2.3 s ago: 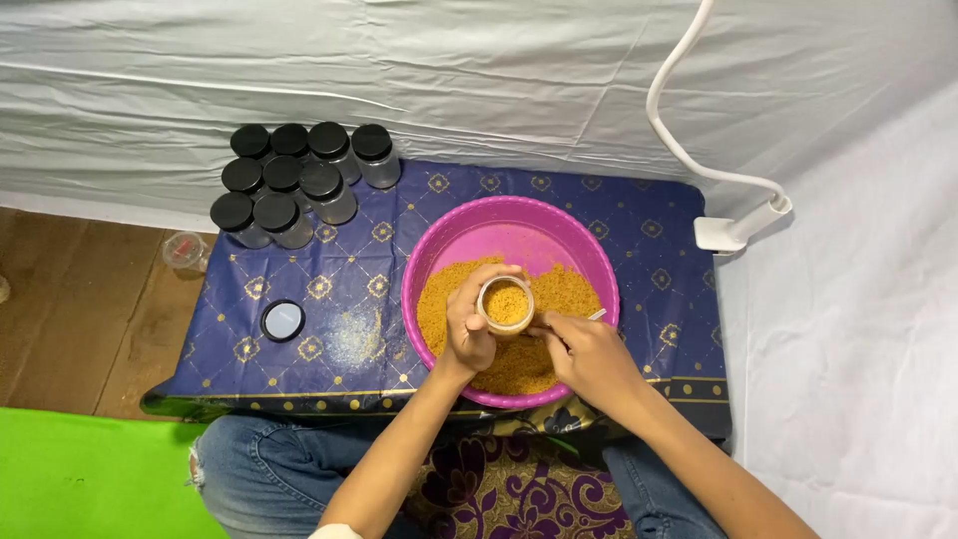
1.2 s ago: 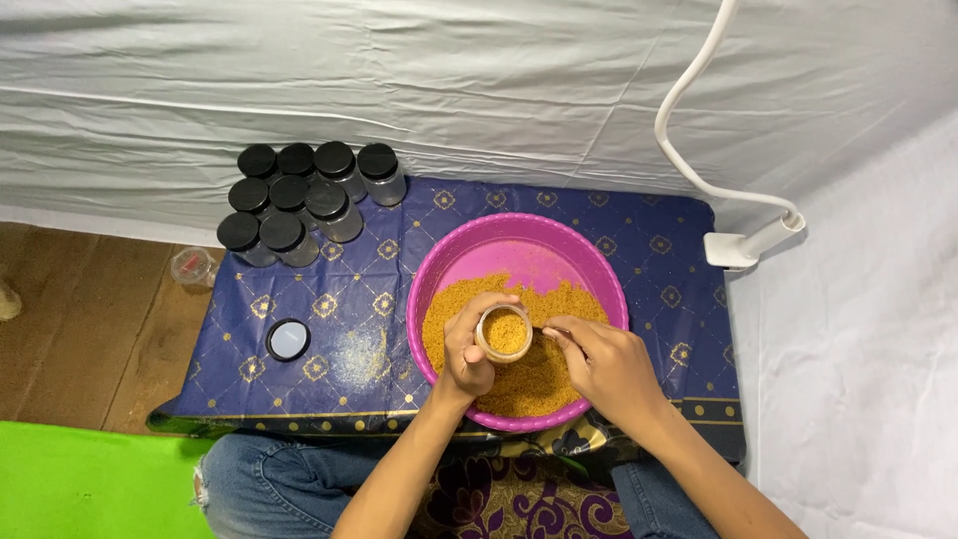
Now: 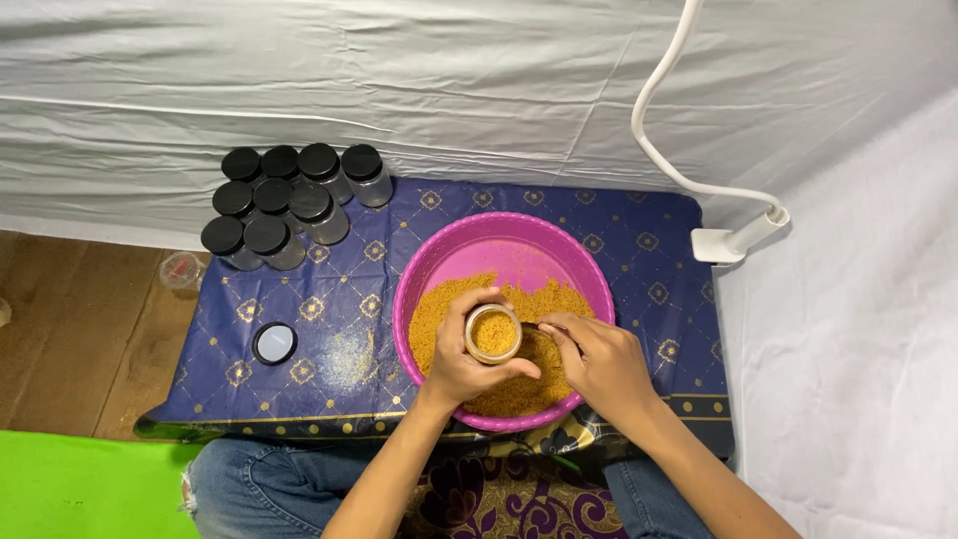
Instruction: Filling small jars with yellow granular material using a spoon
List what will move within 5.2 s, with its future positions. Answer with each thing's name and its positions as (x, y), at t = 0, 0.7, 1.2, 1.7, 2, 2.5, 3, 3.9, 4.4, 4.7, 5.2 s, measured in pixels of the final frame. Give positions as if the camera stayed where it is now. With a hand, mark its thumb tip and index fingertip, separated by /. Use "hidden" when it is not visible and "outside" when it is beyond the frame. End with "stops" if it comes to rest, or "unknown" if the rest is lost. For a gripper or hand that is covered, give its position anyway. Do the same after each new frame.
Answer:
small open clear jar of yellow granules: (493, 334) (487, 327) (489, 328) (494, 331) (494, 332) (493, 330) (480, 327) (467, 310) (443, 300) (450, 306) (473, 302)
small metal spoon: (540, 328) (539, 332) (538, 329) (539, 330) (537, 334) (537, 331) (532, 344) (521, 347) (530, 328) (541, 310) (568, 304)
left hand: (538, 372)/(492, 289) (525, 341)/(492, 291) (530, 347)/(496, 292) (534, 360)/(500, 296) (535, 363)/(499, 298) (535, 363)/(498, 296) (530, 346)/(478, 294) (508, 338)/(469, 274) (485, 336)/(441, 261) (489, 363)/(449, 269) (508, 327)/(461, 268)
right hand: (549, 330)/(541, 324) (551, 335)/(542, 328) (544, 333)/(540, 325) (548, 334)/(541, 328) (543, 337)/(535, 331) (545, 334)/(533, 330) (544, 347)/(523, 340) (533, 350)/(516, 347) (533, 329)/(526, 328) (544, 309)/(543, 311) (577, 298)/(573, 302)

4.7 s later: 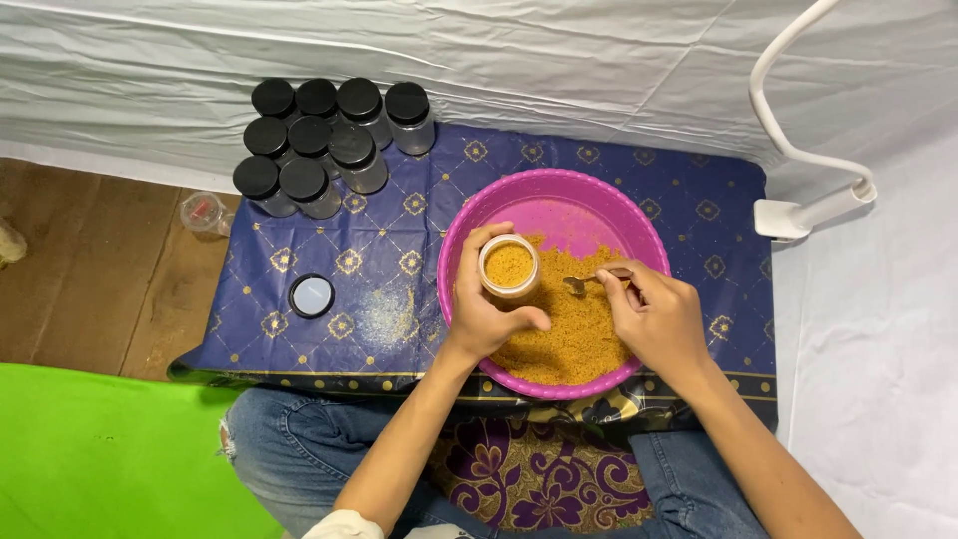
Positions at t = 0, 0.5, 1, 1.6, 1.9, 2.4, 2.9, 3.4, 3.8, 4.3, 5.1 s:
small open clear jar of yellow granules: (509, 269) (534, 266) (554, 303) (545, 292) (552, 301) (543, 287) (546, 300) (546, 297) (561, 301) (562, 302) (502, 252)
small metal spoon: (599, 279) (628, 274) (725, 281) (625, 279) (600, 293) (596, 297) (613, 289) (679, 265) (684, 262) (656, 279) (589, 305)
left hand: (551, 334)/(506, 229) (571, 296)/(524, 229) (587, 331)/(558, 268) (582, 314)/(548, 256) (589, 325)/(553, 252) (571, 313)/(536, 247) (581, 321)/(537, 262) (584, 327)/(540, 254) (590, 323)/(562, 269) (590, 329)/(570, 269) (541, 260)/(499, 215)
right hand: (603, 278)/(601, 279) (640, 268)/(634, 273) (747, 272)/(736, 271) (629, 281)/(625, 278) (594, 300)/(586, 294) (599, 294)/(588, 295) (621, 284)/(611, 280) (692, 251)/(687, 248) (703, 247)/(702, 243) (671, 273)/(670, 266) (591, 308)/(586, 301)

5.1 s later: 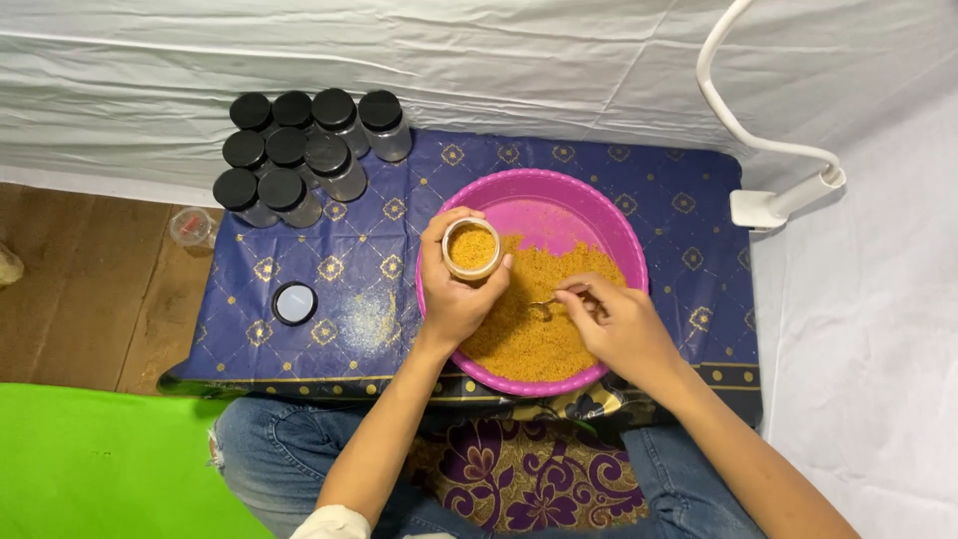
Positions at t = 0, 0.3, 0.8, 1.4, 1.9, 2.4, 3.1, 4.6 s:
small open clear jar of yellow granules: (470, 252) (459, 255) (458, 256) (433, 248) (428, 247) (428, 254) (434, 263) (496, 279)
small metal spoon: (561, 301) (571, 225) (517, 222) (529, 218) (513, 235) (519, 241) (493, 239) (559, 286)
left hand: (509, 258)/(464, 216) (495, 261)/(452, 219) (493, 263)/(453, 220) (468, 253)/(425, 211) (464, 250)/(423, 209) (462, 262)/(424, 216) (468, 272)/(430, 226) (537, 298)/(496, 233)
right hand: (563, 304)/(557, 296) (578, 213)/(576, 211) (518, 221)/(510, 224) (534, 212)/(529, 212) (511, 237)/(506, 242) (524, 234)/(519, 235) (492, 235)/(488, 240) (567, 290)/(559, 284)

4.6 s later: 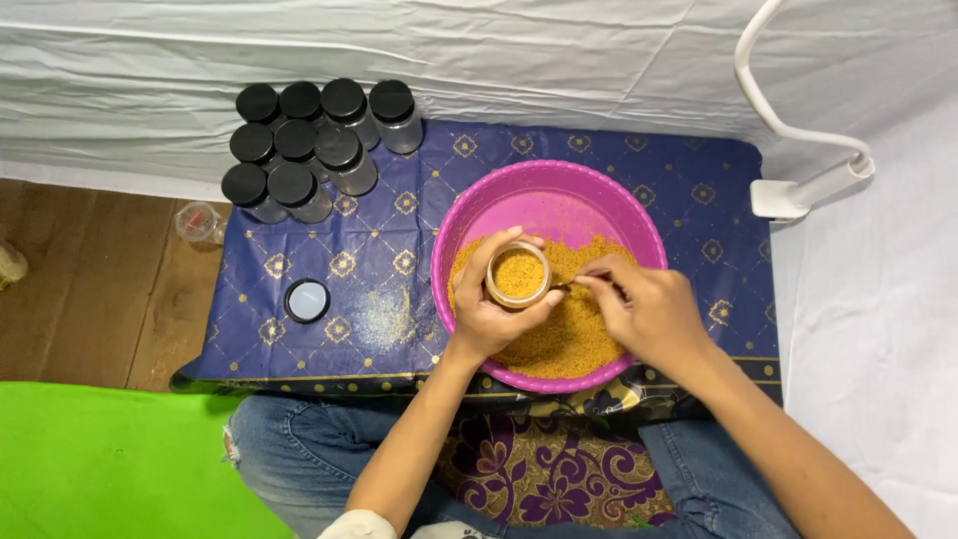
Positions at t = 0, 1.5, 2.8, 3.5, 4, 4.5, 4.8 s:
small open clear jar of yellow granules: (518, 277) (493, 273) (536, 287) (558, 294) (544, 285) (545, 284) (562, 290)
small metal spoon: (579, 281) (568, 283) (637, 273) (646, 292) (601, 291) (648, 269) (654, 268)
left hand: (560, 296)/(519, 229) (540, 282)/(488, 228) (571, 303)/(523, 247) (583, 319)/(561, 254) (573, 313)/(540, 249) (577, 303)/(543, 248) (583, 317)/(567, 252)
right hand: (587, 286)/(579, 280) (572, 288)/(565, 286) (645, 264)/(639, 261) (654, 290)/(661, 288) (596, 294)/(592, 287) (657, 261)/(655, 256) (664, 262)/(669, 251)

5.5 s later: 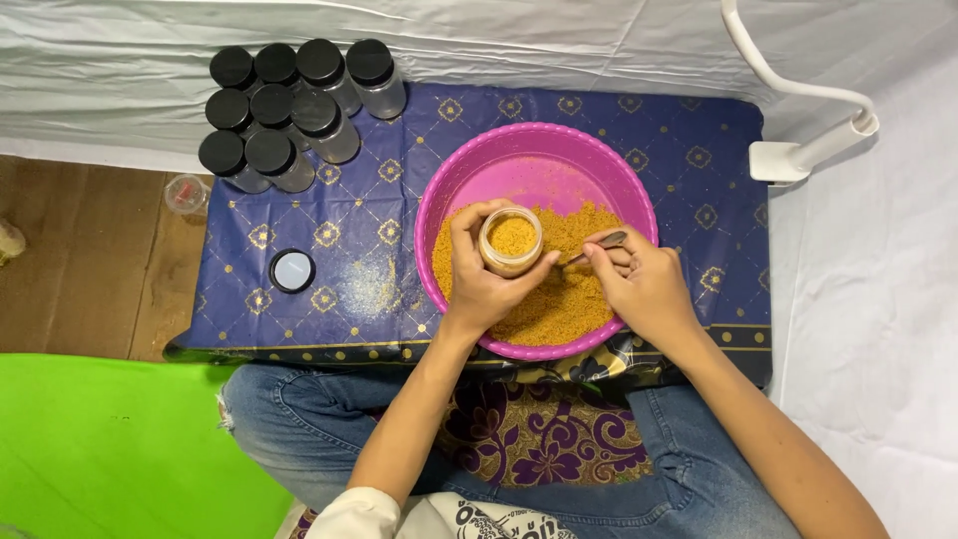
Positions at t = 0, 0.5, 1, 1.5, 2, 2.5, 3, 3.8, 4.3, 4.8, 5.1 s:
small open clear jar of yellow granules: (510, 241) (537, 250) (538, 250) (517, 251) (542, 259) (521, 237) (527, 253) (521, 234) (521, 259) (531, 264) (521, 253)
small metal spoon: (591, 252) (663, 222) (656, 227) (592, 252) (618, 251) (595, 253) (650, 227) (588, 253) (603, 243) (615, 253) (610, 235)
left hand: (554, 263)/(495, 205) (572, 276)/(541, 207) (569, 276)/(541, 208) (562, 273)/(509, 212) (572, 285)/(547, 221) (556, 257)/(509, 184) (567, 272)/(520, 219) (554, 255)/(506, 193) (562, 275)/(519, 223) (567, 284)/(537, 230) (556, 270)/(519, 216)
right hand: (588, 250)/(584, 243) (671, 212)/(672, 206) (672, 222)/(670, 214) (591, 252)/(585, 247) (625, 248)/(630, 239) (596, 258)/(595, 251) (661, 219)/(659, 214) (587, 252)/(585, 246) (612, 238)/(606, 230) (631, 254)/(627, 243) (620, 232)/(616, 224)

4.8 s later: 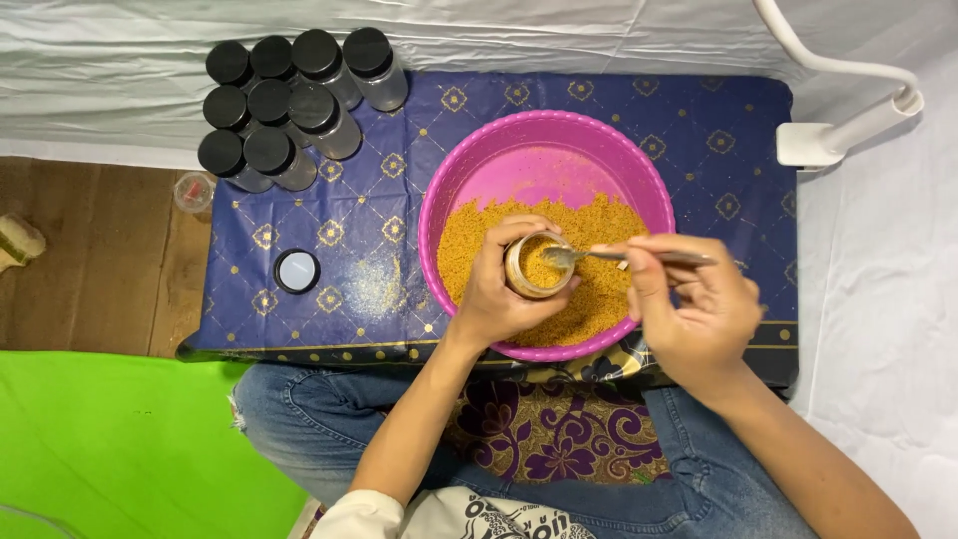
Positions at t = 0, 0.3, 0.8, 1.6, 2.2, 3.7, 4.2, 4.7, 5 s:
small open clear jar of yellow granules: (537, 265) (527, 254) (518, 246) (526, 251) (524, 249) (523, 249) (529, 258) (520, 242) (519, 239)
small metal spoon: (626, 256) (622, 233) (620, 235) (634, 230) (607, 245) (600, 255) (691, 236) (616, 238) (591, 250)
left hand: (576, 285)/(543, 230) (564, 271)/(524, 215) (562, 271)/(524, 202) (570, 270)/(516, 219) (567, 268)/(522, 194) (551, 277)/(517, 205) (574, 280)/(534, 222) (563, 261)/(517, 207) (563, 258)/(515, 204)
right hand: (643, 256)/(639, 245) (632, 230)/(628, 222) (630, 225)/(626, 216) (641, 226)/(642, 214) (611, 239)/(605, 233) (603, 255)/(595, 245) (708, 226)/(714, 231) (620, 237)/(623, 227) (587, 250)/(585, 243)

